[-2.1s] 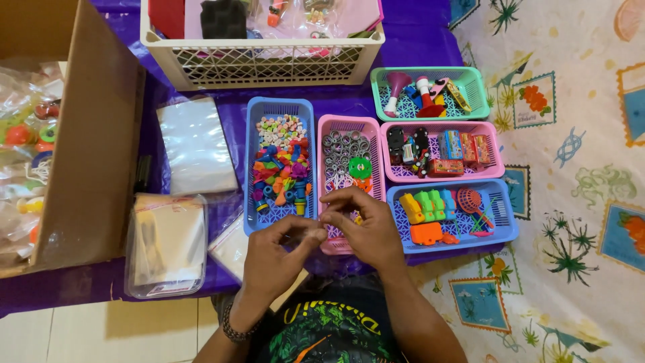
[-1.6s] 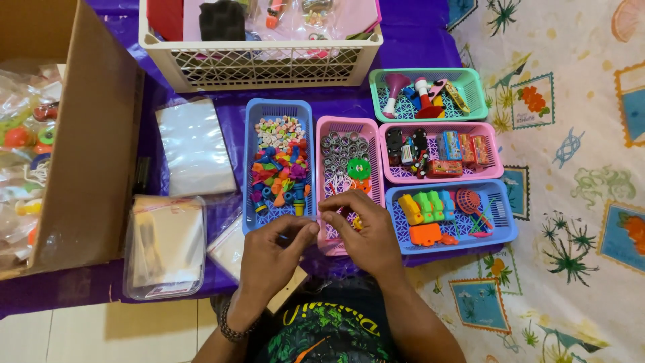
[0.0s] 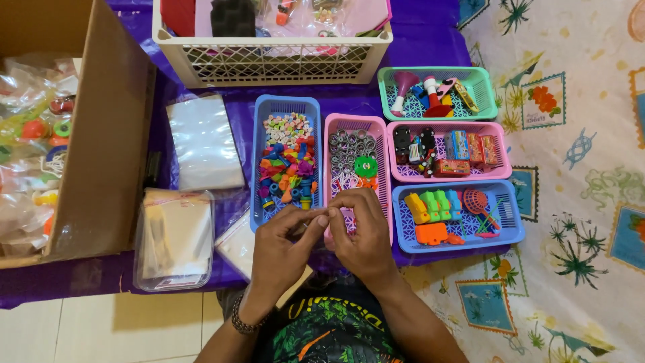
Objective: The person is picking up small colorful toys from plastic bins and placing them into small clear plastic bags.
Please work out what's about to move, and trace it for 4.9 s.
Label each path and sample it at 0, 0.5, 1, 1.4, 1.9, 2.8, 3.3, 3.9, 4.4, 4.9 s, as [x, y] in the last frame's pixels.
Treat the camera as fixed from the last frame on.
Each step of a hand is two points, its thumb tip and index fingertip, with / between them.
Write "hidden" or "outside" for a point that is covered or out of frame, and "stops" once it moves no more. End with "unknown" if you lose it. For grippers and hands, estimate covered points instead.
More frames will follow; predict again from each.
small clear plastic bag: [322, 222] [323, 223] [319, 225] [319, 226] [320, 224] [320, 225] [304, 210] [296, 218] [313, 214] [341, 241]
left hand: [325, 221]/[326, 212] [322, 217]/[323, 211] [322, 221]/[323, 216] [322, 220]/[324, 214] [319, 216]/[323, 213] [318, 216]/[322, 213] [303, 202]/[302, 195] [298, 210]/[292, 216] [315, 201]/[309, 208] [349, 248]/[338, 235]
right hand: [335, 205]/[331, 209] [334, 209]/[332, 205] [328, 210]/[326, 213] [330, 210]/[330, 214] [332, 207]/[332, 211] [325, 210]/[325, 211] [391, 218]/[390, 217] [335, 281]/[333, 276] [342, 281]/[332, 271] [347, 239]/[348, 232]

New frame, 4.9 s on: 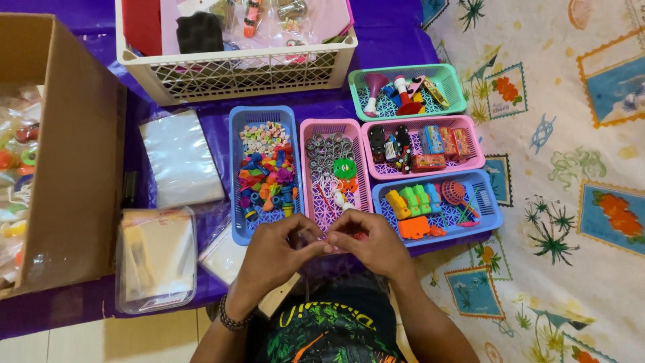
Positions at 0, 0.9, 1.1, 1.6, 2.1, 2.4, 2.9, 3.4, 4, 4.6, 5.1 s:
small clear plastic bag: [322, 242] [335, 233] [341, 231] [337, 231] [346, 231] [334, 237] [334, 227] [342, 236] [338, 226] [352, 223] [351, 221]
left hand: [330, 248]/[319, 236] [343, 231]/[334, 217] [339, 226]/[335, 218] [337, 220]/[332, 218] [350, 234]/[345, 229] [340, 241]/[332, 218] [311, 212]/[305, 195] [329, 229]/[335, 223] [324, 217]/[327, 219] [344, 216]/[344, 214] [340, 221]/[346, 208]
right hand: [328, 239]/[329, 232] [346, 223]/[346, 221] [346, 219]/[349, 219] [341, 221]/[349, 214] [348, 216]/[350, 212] [347, 228]/[346, 226] [365, 216]/[363, 209] [359, 221]/[355, 217] [353, 222]/[366, 203] [362, 220]/[365, 211] [355, 221]/[356, 216]

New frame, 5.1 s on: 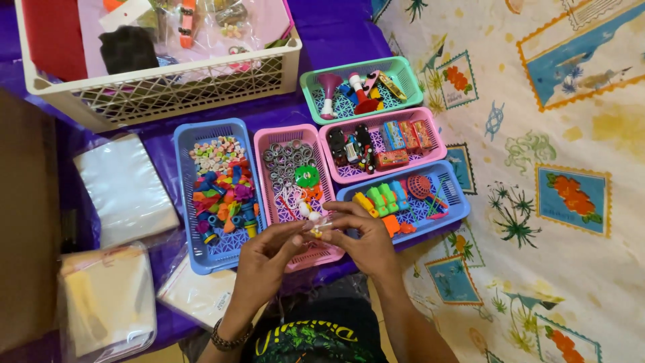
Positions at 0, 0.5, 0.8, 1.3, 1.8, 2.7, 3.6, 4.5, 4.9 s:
small clear plastic bag: [316, 236] [316, 245] [317, 241] [321, 237] [302, 202] [309, 213] [314, 219] [321, 234] [321, 226]
blue and black toy car: [337, 143] [337, 143] [337, 143] [337, 143] [337, 143] [345, 196] [321, 217] [329, 233] [329, 219]
left hand: [303, 239]/[309, 223] [298, 231]/[315, 215] [313, 238]/[312, 212] [312, 232]/[310, 212] [299, 195]/[297, 180] [309, 210]/[298, 188] [319, 224]/[307, 193] [320, 226]/[321, 211] [317, 220]/[317, 210]
right hand: [321, 234]/[322, 229] [323, 239]/[321, 235] [321, 249]/[322, 220] [325, 241]/[328, 217] [349, 166]/[350, 152] [366, 195]/[365, 189] [347, 204]/[360, 194] [333, 208]/[340, 175] [338, 206]/[339, 200]

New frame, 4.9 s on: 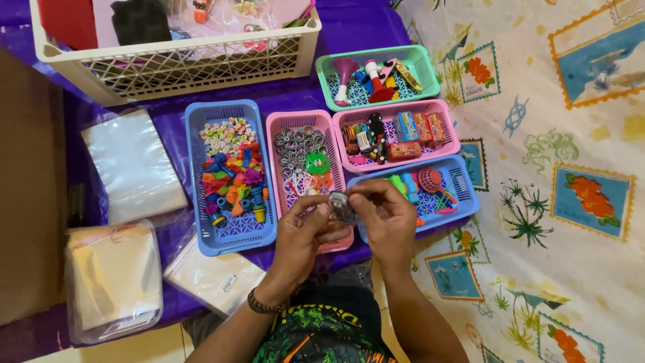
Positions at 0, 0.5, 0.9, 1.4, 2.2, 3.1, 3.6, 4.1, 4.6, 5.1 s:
small clear plastic bag: [333, 214] [337, 205] [337, 199] [336, 198] [330, 187] [330, 188] [332, 193] [335, 206] [335, 213] [334, 222]
blue and black toy car: [341, 207] [342, 200] [344, 203] [343, 205] [337, 203] [335, 201] [333, 205] [336, 213] [333, 225] [333, 235]
left hand: [328, 207]/[328, 197] [330, 200]/[326, 186] [335, 210]/[329, 180] [330, 199]/[325, 173] [322, 193]/[320, 191] [314, 194]/[308, 190] [311, 193]/[307, 186] [318, 198]/[322, 186] [322, 197]/[335, 189] [318, 200]/[331, 185]
right hand: [352, 194]/[352, 189] [358, 187]/[358, 162] [365, 184]/[363, 184] [375, 180]/[373, 180] [357, 190]/[359, 179] [356, 205]/[364, 180] [358, 193]/[354, 189] [363, 186]/[359, 183] [363, 195]/[352, 179] [357, 193]/[356, 192]

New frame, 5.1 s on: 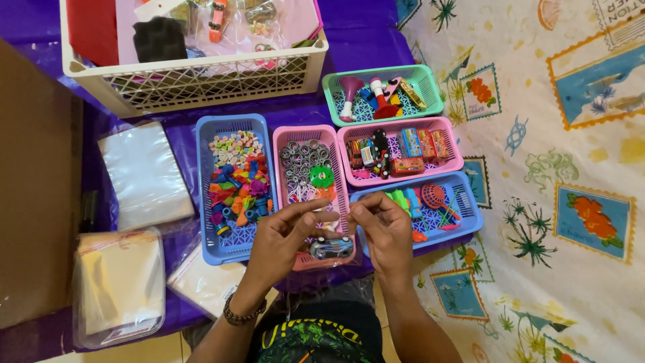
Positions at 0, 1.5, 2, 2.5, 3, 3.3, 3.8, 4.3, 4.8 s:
small clear plastic bag: [333, 236] [336, 229] [334, 220] [334, 218] [331, 220] [335, 221] [333, 217] [328, 215] [313, 220]
blue and black toy car: [332, 248] [334, 242] [331, 232] [331, 229] [329, 227] [332, 227] [328, 222] [325, 220] [313, 221]
left hand: [317, 214]/[330, 199] [308, 212]/[313, 202] [309, 211]/[311, 205] [308, 216]/[311, 202] [306, 218]/[310, 205] [307, 219]/[313, 212] [295, 213]/[308, 211] [310, 219]/[308, 205] [322, 233]/[312, 186]
right hand: [356, 207]/[356, 206] [370, 205]/[368, 202] [372, 204]/[370, 200] [370, 207]/[369, 201] [370, 207]/[374, 203] [374, 206]/[376, 217] [376, 204]/[372, 222] [388, 217]/[388, 202] [335, 218]/[341, 202]

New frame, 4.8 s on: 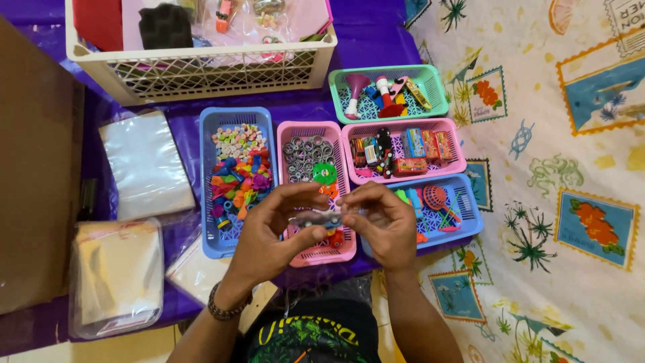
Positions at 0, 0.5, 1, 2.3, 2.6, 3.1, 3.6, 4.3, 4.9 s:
small clear plastic bag: [319, 218] [334, 220] [327, 231] [244, 227] [189, 238] outside outside outside outside
blue and black toy car: [319, 219] [335, 235] [333, 246] [257, 233] [202, 229] [40, 226] outside outside outside
pack of clear bags with white header: [206, 276] [206, 276] [206, 276] [206, 276] [206, 276] [206, 276] [218, 286] [198, 279] [187, 276]
left hand: [328, 231]/[319, 183] [335, 218]/[338, 188] [324, 225]/[329, 182] [227, 240]/[220, 202] [178, 248]/[162, 221] [186, 285]/[168, 263] [232, 312]/[224, 316] [211, 298]/[212, 295] [205, 300]/[208, 281]
right hand: [340, 217]/[347, 201] [359, 218]/[358, 193] [363, 202]/[351, 205] [265, 218]/[266, 209] [196, 242]/[193, 201] [31, 236]/[16, 202] outside [241, 297]/[227, 293] [223, 291]/[214, 292]

